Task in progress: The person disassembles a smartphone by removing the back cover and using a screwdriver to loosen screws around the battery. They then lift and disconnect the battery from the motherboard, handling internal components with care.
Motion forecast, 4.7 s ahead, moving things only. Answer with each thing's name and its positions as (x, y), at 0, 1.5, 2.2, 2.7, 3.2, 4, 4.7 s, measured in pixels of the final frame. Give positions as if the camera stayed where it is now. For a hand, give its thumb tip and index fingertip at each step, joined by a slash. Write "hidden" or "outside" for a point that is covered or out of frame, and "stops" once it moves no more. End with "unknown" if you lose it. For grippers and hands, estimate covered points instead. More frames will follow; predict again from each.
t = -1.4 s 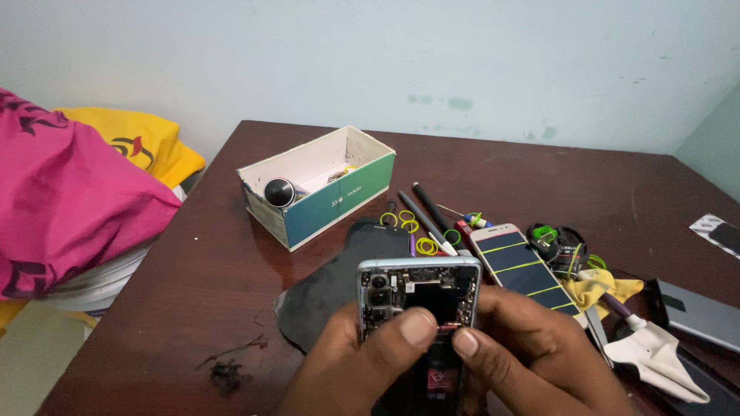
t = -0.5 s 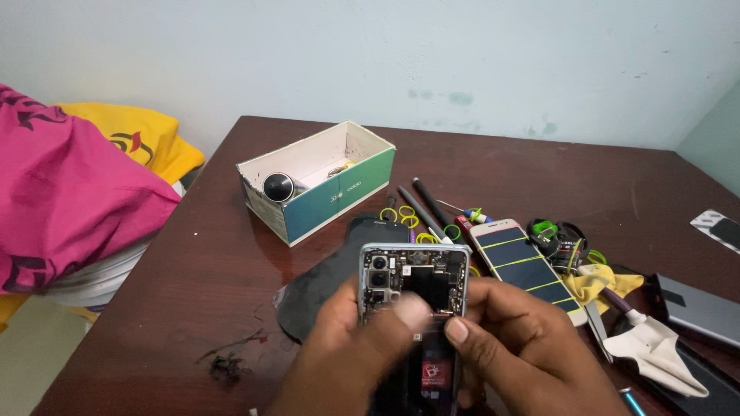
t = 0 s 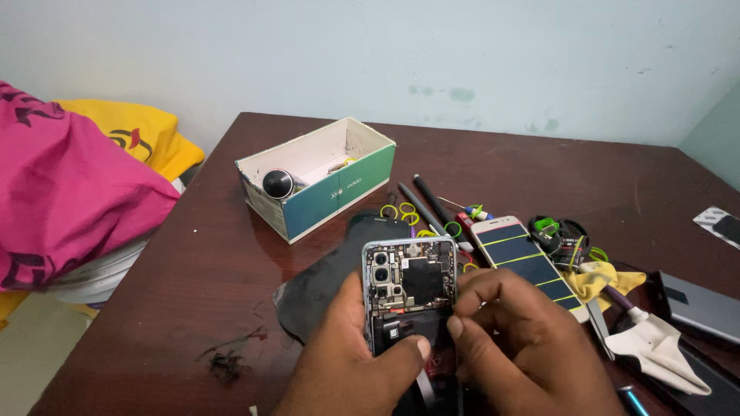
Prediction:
left hand: (419, 344)/(410, 270) (427, 355)/(422, 267) (429, 359)/(423, 271) (429, 362)/(432, 276) (427, 356)/(430, 269) (413, 380)/(433, 267) (422, 407)/(434, 274)
right hand: (455, 328)/(463, 308) (470, 340)/(465, 326) (441, 387)/(459, 326) (444, 397)/(454, 324) (449, 368)/(458, 294) (455, 360)/(456, 252) (455, 350)/(460, 231)

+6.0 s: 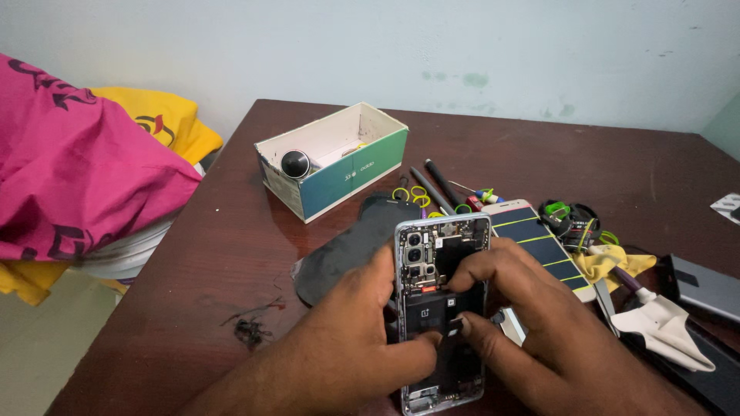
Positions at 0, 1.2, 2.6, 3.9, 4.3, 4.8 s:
opened smartphone with exposed battery: (442, 314) (446, 315) (443, 323) (428, 323) stops
left hand: (435, 350)/(443, 268) (437, 352)/(447, 275) (448, 336)/(443, 275) (447, 327)/(436, 258) (452, 332)/(437, 258) (452, 326)/(438, 261)
right hand: (466, 328)/(460, 294) (481, 344)/(460, 301) (454, 394)/(471, 252) (482, 310)/(486, 277) (469, 311)/(470, 302) (461, 325)/(469, 311)

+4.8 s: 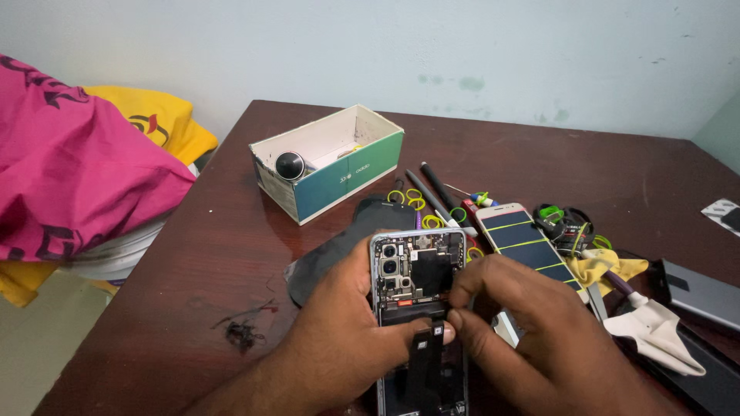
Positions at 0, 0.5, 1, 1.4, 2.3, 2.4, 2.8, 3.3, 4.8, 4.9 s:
opened smartphone with exposed battery: (421, 327) (421, 328) (420, 326) (421, 327) (440, 300) stops
left hand: (444, 329)/(432, 263) (444, 331)/(432, 261) (442, 329)/(429, 259) (439, 331)/(430, 262) (424, 296)/(397, 252) (424, 297)/(396, 259) (421, 290)/(405, 262) (413, 282)/(420, 267) (411, 282)/(416, 274) (412, 282)/(417, 275)
right hand: (454, 328)/(462, 314) (457, 330)/(467, 323) (458, 333)/(466, 315) (457, 335)/(477, 249) (469, 292)/(465, 266) (469, 292)/(464, 266) (468, 294)/(462, 265) (471, 295)/(466, 267) (469, 295)/(463, 257) (470, 294)/(463, 257)

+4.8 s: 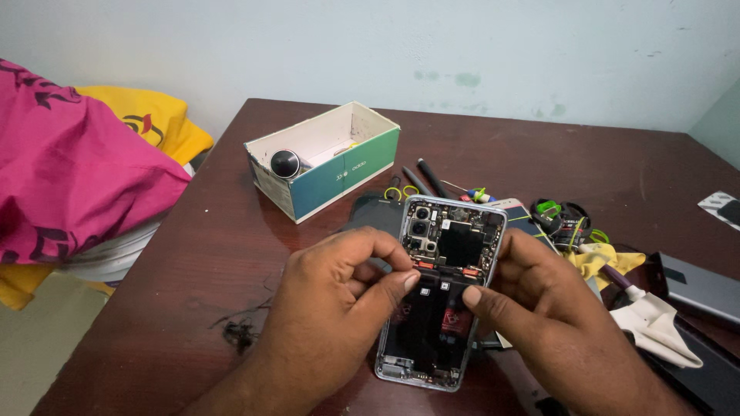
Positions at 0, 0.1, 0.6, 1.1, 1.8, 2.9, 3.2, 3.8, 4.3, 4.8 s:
opened smartphone with exposed battery: (439, 294) (440, 294) (438, 295) (437, 300) (446, 306) (390, 213) (391, 215) (394, 220) stops
left hand: (408, 279)/(413, 271) (409, 279)/(414, 272) (407, 281)/(413, 275) (411, 278)/(413, 267) (416, 271)/(408, 250) (403, 246)/(404, 218) (399, 248)/(407, 220) (406, 255)/(407, 218) (411, 259)/(410, 217) (407, 261)/(410, 219)
right hand: (468, 291)/(461, 253) (468, 291)/(462, 253) (468, 291)/(462, 253) (469, 282)/(459, 255) (486, 267)/(465, 258) (458, 298)/(437, 262) (457, 305)/(438, 262) (458, 298)/(442, 271) (457, 296)/(441, 270) (454, 298)/(440, 277)

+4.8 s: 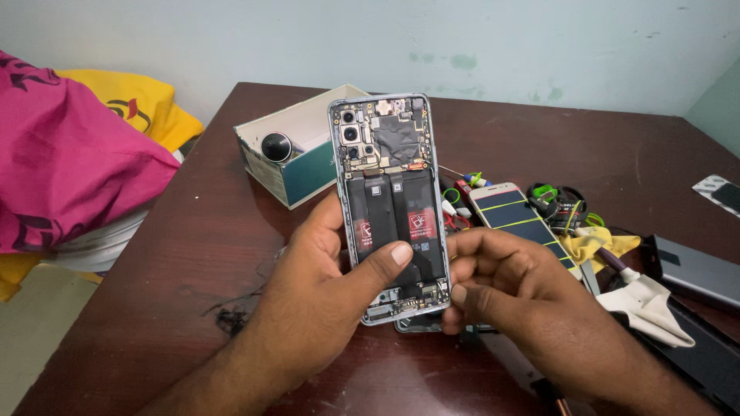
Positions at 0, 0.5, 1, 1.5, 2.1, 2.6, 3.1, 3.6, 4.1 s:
opened smartphone with exposed battery: (390, 209) (390, 212) (378, 219) (382, 226) (375, 218) (377, 218) (356, 194) (360, 197) (377, 199)
orange and black screwdriver: (554, 398) (554, 398) (554, 398) outside (483, 332) (468, 321) (489, 316) (560, 256) (519, 224)
left hand: (404, 247)/(406, 204) (402, 245)/(405, 205) (389, 240)/(391, 204) (391, 247)/(395, 208) (385, 240)/(388, 207) (386, 242)/(388, 207) (366, 219)/(365, 181) (387, 249)/(366, 183) (396, 274)/(382, 183)
right hand: (451, 284)/(436, 263) (450, 288)/(433, 267) (509, 351)/(521, 325) (513, 400)/(511, 371) (507, 330)/(515, 288) (491, 330)/(510, 303) (449, 341)/(448, 333) (506, 272)/(505, 251) (500, 233)/(491, 227)

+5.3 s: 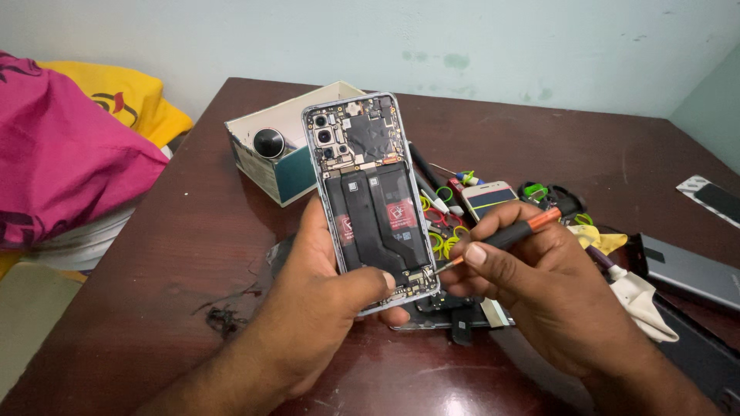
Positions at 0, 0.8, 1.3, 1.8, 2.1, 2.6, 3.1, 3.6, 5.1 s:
right hand: (479, 244)/(479, 236) (470, 257)/(470, 253) (471, 252)/(467, 252) (471, 252)/(465, 257) (478, 246)/(473, 255) (482, 243)/(473, 251) (473, 244)/(471, 252) (478, 243)/(474, 254) (480, 238)/(472, 254)

